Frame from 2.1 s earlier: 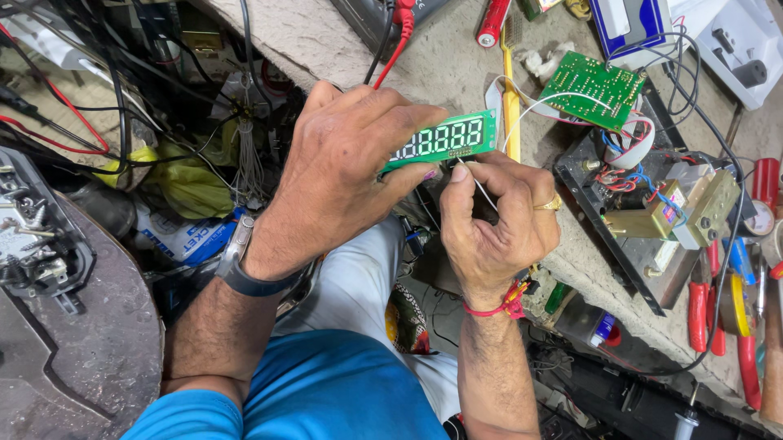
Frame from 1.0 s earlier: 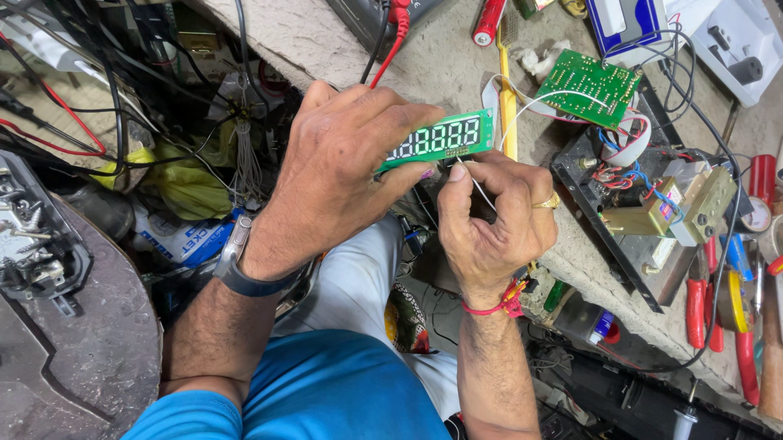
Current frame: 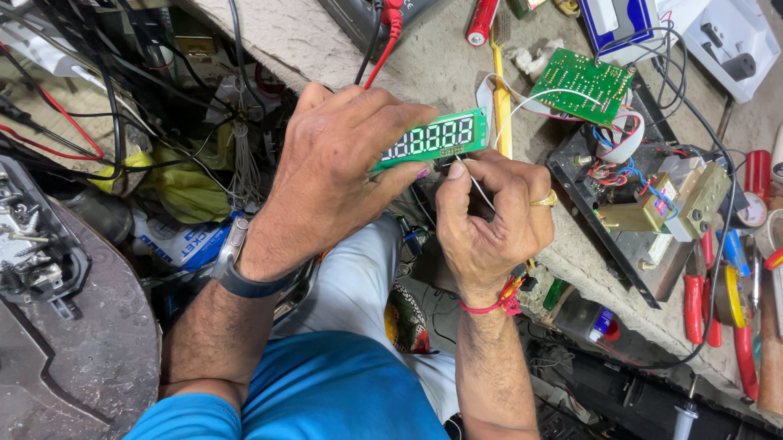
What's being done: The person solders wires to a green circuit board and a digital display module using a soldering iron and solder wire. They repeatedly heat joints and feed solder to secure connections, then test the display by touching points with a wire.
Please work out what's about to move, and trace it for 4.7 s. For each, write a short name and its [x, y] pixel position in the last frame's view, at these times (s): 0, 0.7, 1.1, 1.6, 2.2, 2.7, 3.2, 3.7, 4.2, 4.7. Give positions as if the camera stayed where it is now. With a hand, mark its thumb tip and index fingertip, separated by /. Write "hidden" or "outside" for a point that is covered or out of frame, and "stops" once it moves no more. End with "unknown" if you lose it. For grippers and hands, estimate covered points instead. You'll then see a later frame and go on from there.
green seven-segment display module: [426, 138] [415, 120] [420, 129] stops
thin white wire: [495, 139] [501, 164] [466, 175] stops
square green circuit board: [581, 87] [581, 87] [581, 87] [581, 87] [581, 87] [581, 87] [581, 87] [666, 73] [649, 70] [633, 67]
left hand: [425, 170]/[434, 116] [420, 171]/[430, 97] [465, 130]/[474, 65] [598, 54]/[602, 18] [608, 90]/[629, 56] [562, 124]/[636, 48] [578, 106]/outside [624, 119]/outside [646, 104]/[619, 93] [619, 131]/[627, 60]
right hand: [460, 163]/[473, 165] [552, 255]/[566, 249] [494, 304]/[514, 284] [609, 319]/[594, 294] [634, 319]/[613, 310] [704, 312]/[684, 301] [685, 116]/[675, 111] [681, 106]/[692, 94] [642, 120]/[654, 91] [638, 137]/[634, 111]

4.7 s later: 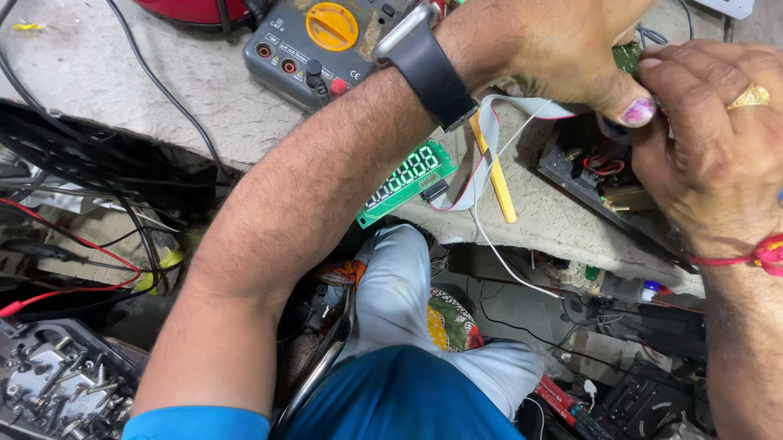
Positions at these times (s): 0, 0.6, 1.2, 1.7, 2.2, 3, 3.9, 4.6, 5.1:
square green circuit board: [625, 56] [622, 69] [618, 68] [622, 68] [621, 71] [620, 76] [617, 78] [627, 80] [617, 81]
left hand: [629, 115]/[619, 28] [639, 122]/[647, 31] [614, 117]/[615, 56] [633, 111]/[597, 81] unknown
right hand: [652, 119]/[640, 98] [658, 116]/[644, 94] [657, 130]/[640, 90] [672, 149]/[728, 112] [641, 249]/[601, 218] [639, 215]/[616, 201] [625, 213]/[604, 201] [618, 209]/[598, 198] [607, 218]/[585, 198]

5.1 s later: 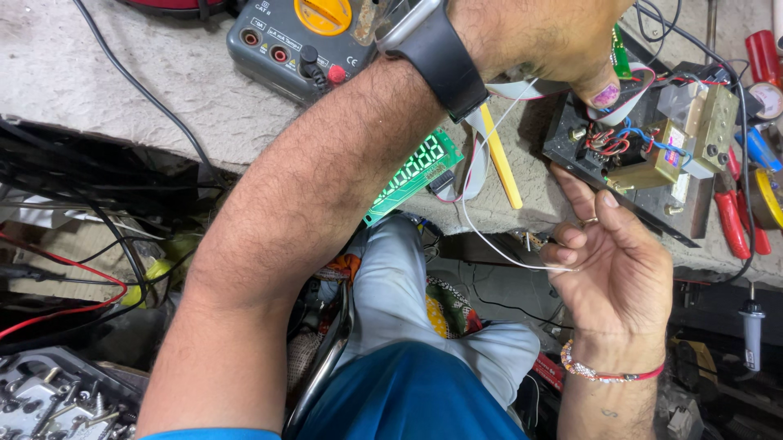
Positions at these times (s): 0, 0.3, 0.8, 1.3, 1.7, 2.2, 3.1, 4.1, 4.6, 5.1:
square green circuit board: [619, 55] [618, 56] [615, 54] [608, 55] [608, 59] [604, 65] [602, 65] stops
left hand: [601, 90]/[598, 29] [598, 89]/[603, 24] [593, 85]/[608, 14] [585, 83]/[608, 11] [584, 84]/[616, 4] [587, 86]/outside [581, 88]/[624, 6] [576, 81]/[617, 3] [578, 82]/outside [581, 89]/outside
right hand: [614, 200]/[590, 180] [609, 205]/[591, 184] [603, 206]/[587, 200] [601, 210]/[590, 209] [602, 211]/[593, 220] [598, 212]/[587, 214] [593, 213]/[577, 181] [592, 214]/[577, 184] [591, 215]/[576, 192] [590, 217]/[575, 192]

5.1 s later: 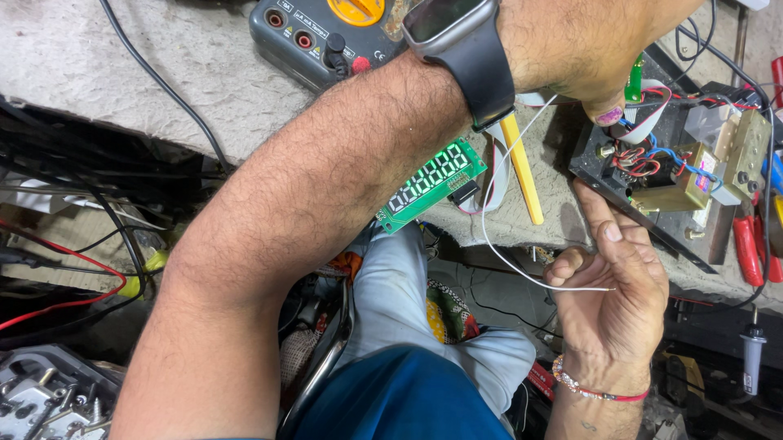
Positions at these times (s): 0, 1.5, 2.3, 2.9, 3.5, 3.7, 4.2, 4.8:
left hand: [610, 98]/[675, 4] [611, 101]/[673, 18] [618, 98]/[680, 15] [620, 97]/[680, 14] [623, 95]/[682, 13] [624, 94]/[681, 12] [627, 91]/[680, 8] [608, 112]/[658, 17]
right hand: [615, 230]/[600, 203] [614, 231]/[601, 199] [614, 231]/[597, 210] [615, 229]/[600, 223] [613, 230]/[605, 223] [616, 230]/[606, 233] [611, 231]/[602, 235] [648, 240]/[626, 210]

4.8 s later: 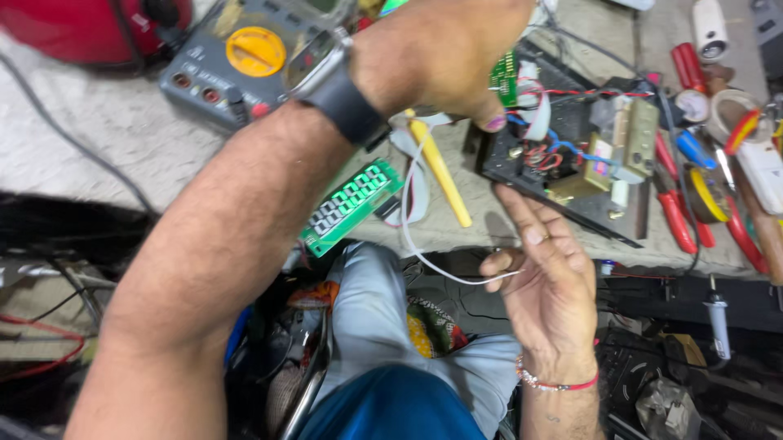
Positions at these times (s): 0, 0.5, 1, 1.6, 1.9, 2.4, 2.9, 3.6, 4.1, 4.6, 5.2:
square green circuit board: [503, 79] [495, 74] [510, 86] [522, 96] [519, 92] [525, 93] [518, 95] stops
grey-handled soldering iron: [716, 313] [716, 313] [716, 313] [716, 311] [737, 365] [761, 299] outside [756, 42] [729, 37] [732, 44] outside
left hand: [491, 120]/[508, 35] [483, 119]/outside [488, 124]/outside [494, 133]/[493, 83] [496, 85]/[490, 73] [494, 89]/[494, 65] [487, 83]/[484, 68] [483, 83]/[492, 68] [478, 84]/[496, 65] [479, 83]/[497, 65] [481, 79]/[485, 67]
right hand: [540, 227]/[523, 202] [546, 306]/[531, 281] [709, 353]/[638, 325] [737, 317]/[712, 306] [760, 364]/[739, 360] outside outside outside outside/[771, 2] outside/[772, 17] outside

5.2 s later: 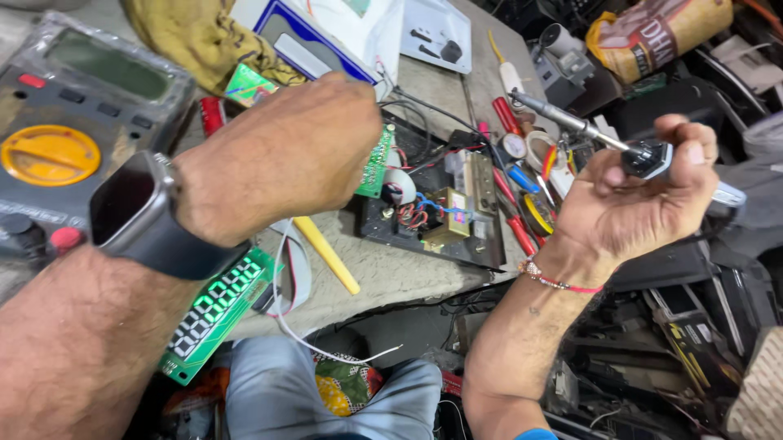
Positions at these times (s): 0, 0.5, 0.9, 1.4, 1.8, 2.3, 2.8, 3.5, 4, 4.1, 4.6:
square green circuit board: [374, 163] [374, 152] [379, 160] [380, 174] [379, 174] [380, 174] [381, 173] [382, 173] [380, 173] stops
grey-handled soldering iron: [655, 160] [646, 180] [614, 142] [542, 107] [535, 106] [530, 109] [528, 115] [524, 116] [523, 113] [524, 110] [522, 128]
left hand: [338, 154]/[340, 141] [348, 147]/[336, 140] [342, 152]/[343, 144] [346, 156]/[360, 137] [350, 153]/[365, 132] [349, 153]/[366, 133] [348, 156]/[366, 135] [346, 158]/[364, 137] [347, 160]/[365, 139] stops
right hand: [711, 150]/[688, 151] [687, 202]/[675, 186] [679, 119]/[630, 143] [591, 52]/[585, 69] [585, 54]/[578, 78] [580, 52]/[574, 73] [583, 59]/[570, 86] [578, 56]/[550, 84] [577, 53]/[552, 87] [580, 53]/[556, 77] [573, 90]/[565, 116]

